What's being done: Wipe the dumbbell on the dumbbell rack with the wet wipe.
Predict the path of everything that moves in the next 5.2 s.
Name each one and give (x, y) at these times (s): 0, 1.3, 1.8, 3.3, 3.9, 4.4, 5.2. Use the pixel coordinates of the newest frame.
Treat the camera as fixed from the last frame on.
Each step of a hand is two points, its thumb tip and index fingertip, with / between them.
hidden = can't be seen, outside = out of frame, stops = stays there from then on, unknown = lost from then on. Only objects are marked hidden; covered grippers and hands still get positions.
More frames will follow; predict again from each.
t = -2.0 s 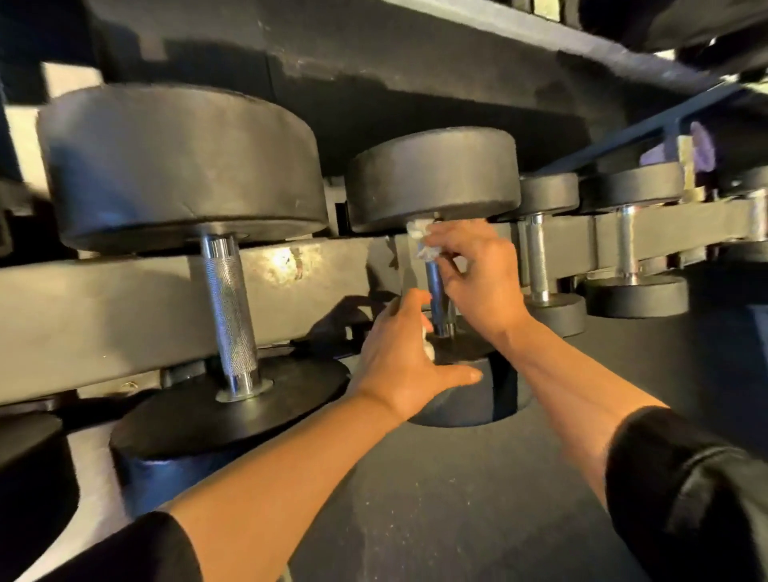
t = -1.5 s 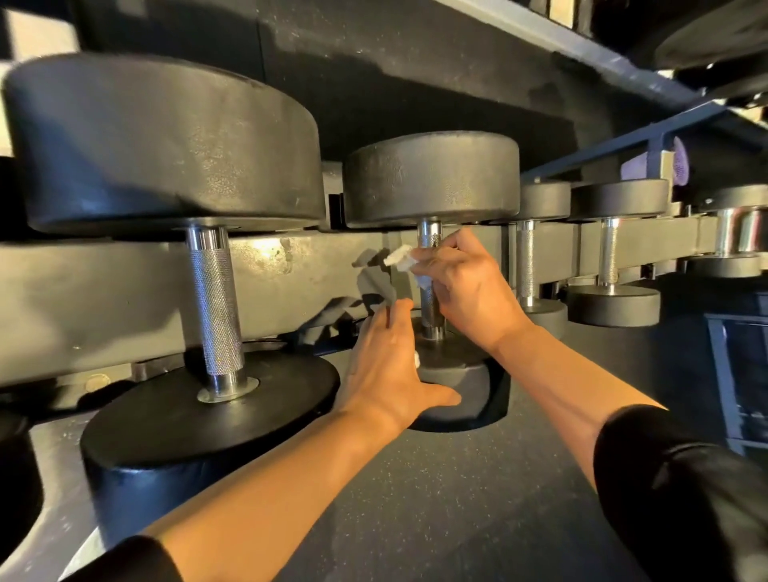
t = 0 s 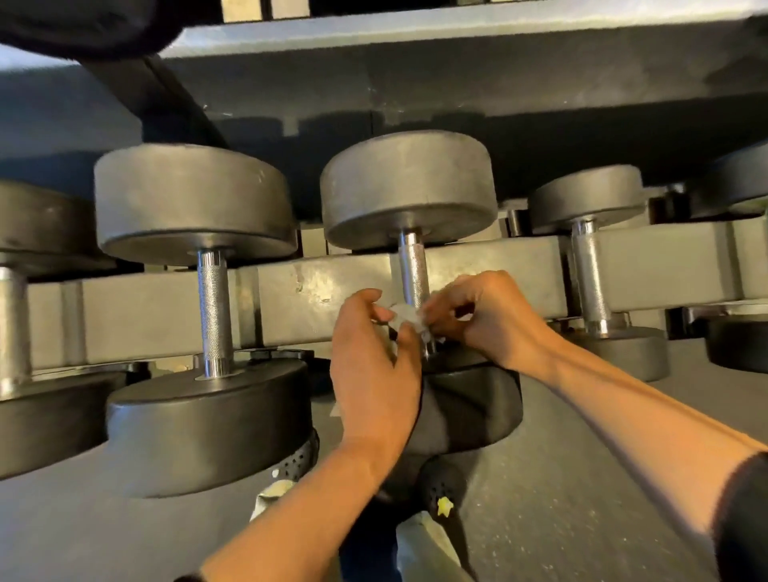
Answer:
crumpled white wet wipe: (410, 319) (468, 285) (437, 278) (435, 318) (583, 238) (560, 256) (586, 234)
left hand: (406, 322)/(393, 295) (415, 323)/(420, 318) (414, 326)/(421, 316) (422, 320)/(413, 305) (616, 317)/(604, 294) (609, 342)/(576, 302) (612, 342)/(578, 307)
right hand: (433, 324)/(423, 320) (455, 294)/(449, 272) (436, 280)/(434, 275) (441, 333)/(436, 320) (591, 253)/(584, 234) (592, 261)/(567, 256) (614, 247)/(602, 226)

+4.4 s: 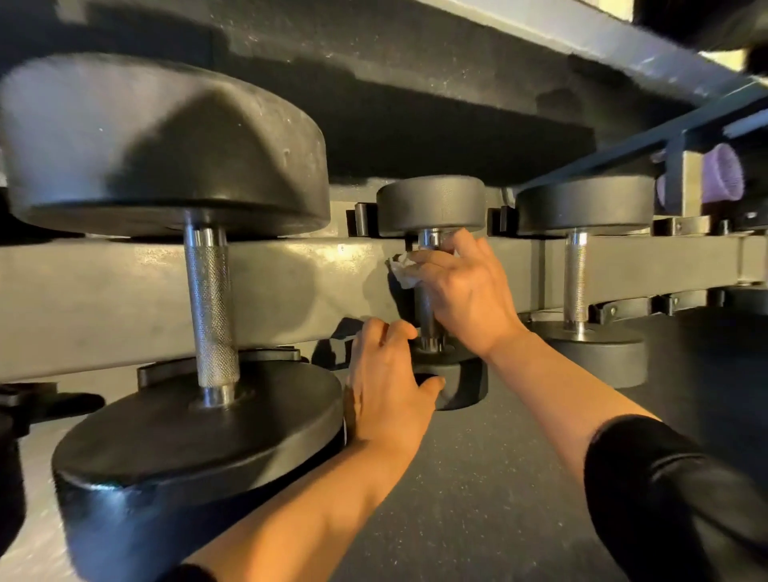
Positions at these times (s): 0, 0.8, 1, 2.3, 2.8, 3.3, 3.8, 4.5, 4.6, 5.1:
crumpled white wet wipe: (406, 269) (431, 249) (424, 261) (450, 314) (456, 259) (439, 285) (472, 316) (563, 253) (556, 257) (559, 274)
left hand: (441, 370)/(416, 324) (443, 370)/(417, 331) (437, 347)/(422, 335) (462, 330)/(457, 325) (457, 332)/(451, 318) (456, 336)/(450, 320) (449, 329)/(450, 320) (601, 340)/(558, 312) (601, 346)/(552, 315) (585, 353)/(544, 315)
right hand: (435, 278)/(412, 270) (455, 266)/(447, 243) (444, 280)/(435, 263) (446, 316)/(445, 304) (456, 262)/(453, 241) (442, 291)/(433, 268) (473, 323)/(470, 307) (581, 260)/(559, 256) (574, 263)/(559, 261) (589, 289)/(564, 280)

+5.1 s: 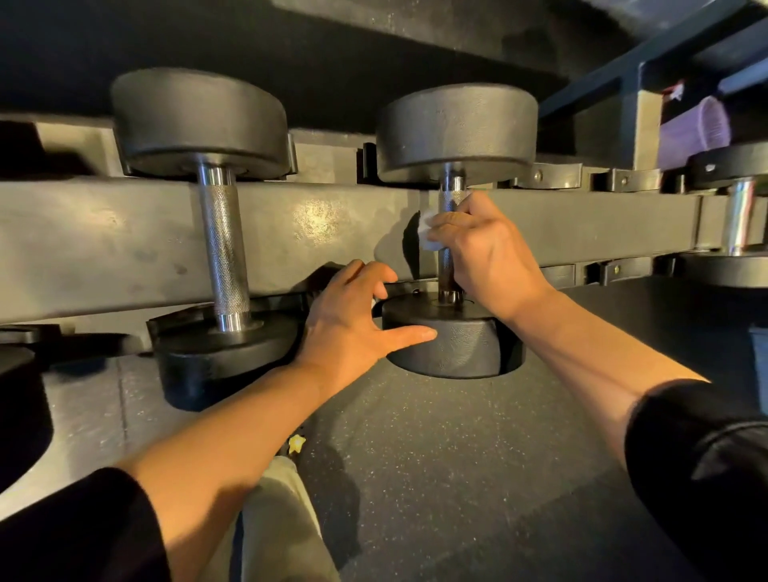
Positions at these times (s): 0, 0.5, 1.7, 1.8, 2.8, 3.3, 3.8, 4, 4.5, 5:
crumpled white wet wipe: (428, 230) (438, 281) (487, 237) (477, 217) (486, 261) (474, 214) (475, 252) (475, 204) (461, 229) (481, 227)
crumpled white wet wipe: hidden hidden (386, 307) (391, 310) (449, 343) (451, 340) hidden hidden hidden hidden
left hand: (433, 330)/(397, 282) (435, 329)/(398, 288) (445, 318)/(413, 279) (467, 297)/(433, 266) (492, 249)/(484, 241) (482, 262)/(475, 255) (480, 264)/(469, 258) (474, 264)/(465, 258) stops
right hand: (464, 249)/(434, 237) (466, 270)/(436, 266) (500, 241)/(490, 210) (487, 217)/(482, 188) (487, 269)/(482, 250) (474, 222)/(474, 203) (480, 255)/(473, 243) (477, 216)/(473, 195) (457, 242)/(467, 237) (482, 240)/(484, 215)

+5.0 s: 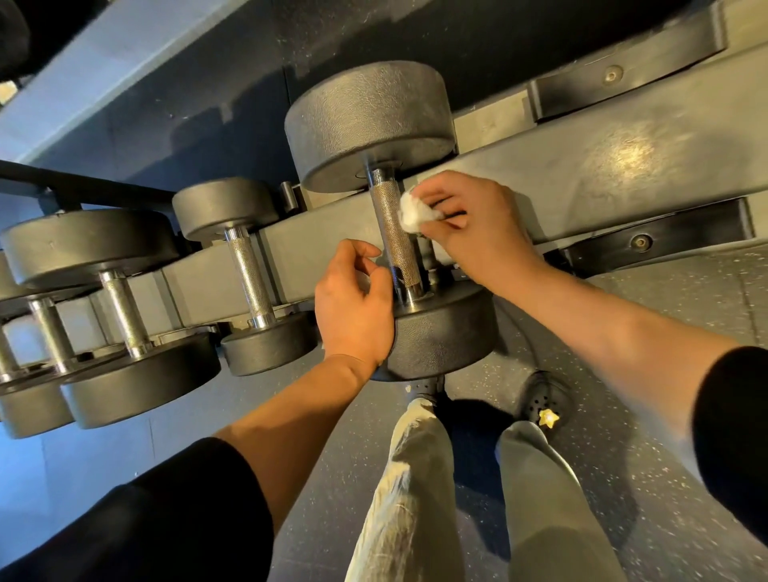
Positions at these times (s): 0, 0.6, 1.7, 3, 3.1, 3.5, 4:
crumpled white wet wipe: (416, 212) (526, 172) hidden hidden hidden outside hidden
left hand: (375, 264)/(379, 254) (442, 219)/(423, 186) unknown
right hand: (425, 225)/(415, 199) (519, 187)/(513, 162) unknown

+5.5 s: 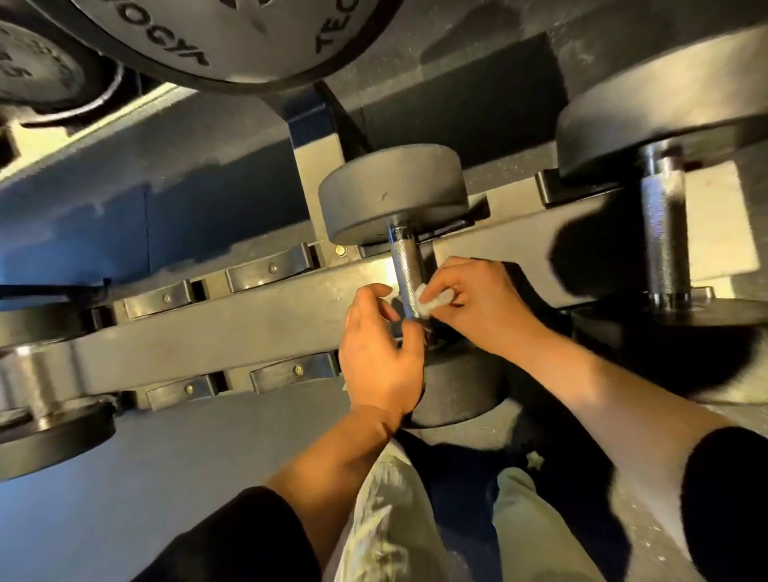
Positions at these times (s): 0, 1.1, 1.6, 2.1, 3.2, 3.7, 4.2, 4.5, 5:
crumpled white wet wipe: (432, 299) (446, 313) (386, 255) (393, 301) (625, 192) (634, 279) (644, 194) (656, 259) (690, 193)
crumpled white wet wipe: hidden hidden (336, 382) hidden hidden hidden (595, 356) (598, 361) hidden
left hand: (413, 318)/(397, 295) (406, 317)/(395, 299) (386, 313)/(370, 303) (374, 325)/(352, 318) (616, 303)/(607, 289) (609, 303)/(596, 289) (664, 255)/(679, 241) (661, 259)/(663, 255) (668, 274)/(673, 255)
right hand: (428, 309)/(420, 298) (442, 327)/(433, 309) (397, 275)/(376, 261) (414, 319)/(388, 307) (657, 214)/(625, 198) (656, 294)/(623, 286) (688, 225)/(645, 218) (694, 288)/(670, 282) (738, 183)/(716, 169)

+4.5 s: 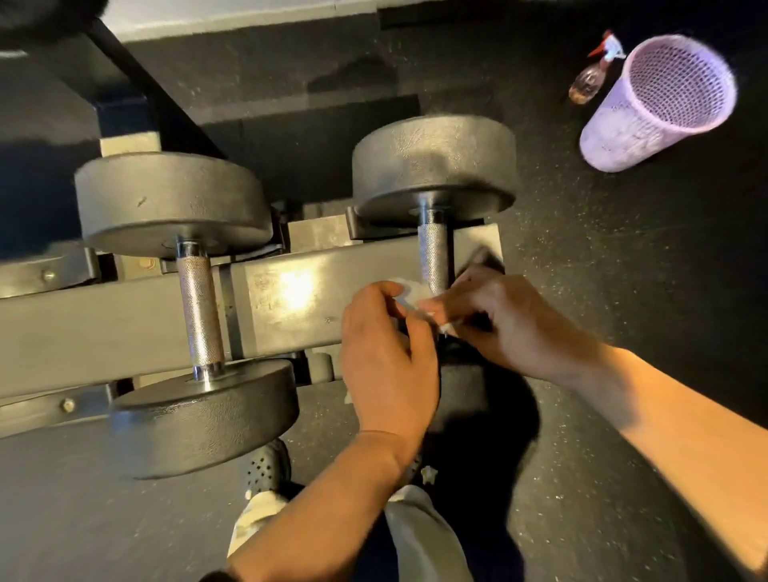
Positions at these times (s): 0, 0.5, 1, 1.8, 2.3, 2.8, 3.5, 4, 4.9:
crumpled white wet wipe: (420, 301) (442, 245) (440, 273) (467, 230) (461, 255) (482, 299) (453, 254) (468, 277) (468, 309)
crumpled white wet wipe: (349, 396) hidden hidden hidden hidden hidden hidden hidden (381, 385)
left hand: (411, 301)/(411, 297) (414, 315)/(419, 299) (418, 315)/(413, 290) (408, 320)/(415, 296) (409, 317)/(414, 298) (420, 309)/(419, 290) (458, 300)/(435, 278) (453, 303)/(429, 281) (460, 300)/(433, 282)
right hand: (446, 329)/(428, 322) (474, 242)/(461, 228) (442, 289)/(434, 277) (461, 228)/(459, 219) (458, 266)/(451, 251) (497, 294)/(481, 290) (448, 256)/(437, 236) (464, 281)/(461, 268) (465, 323)/(465, 301)

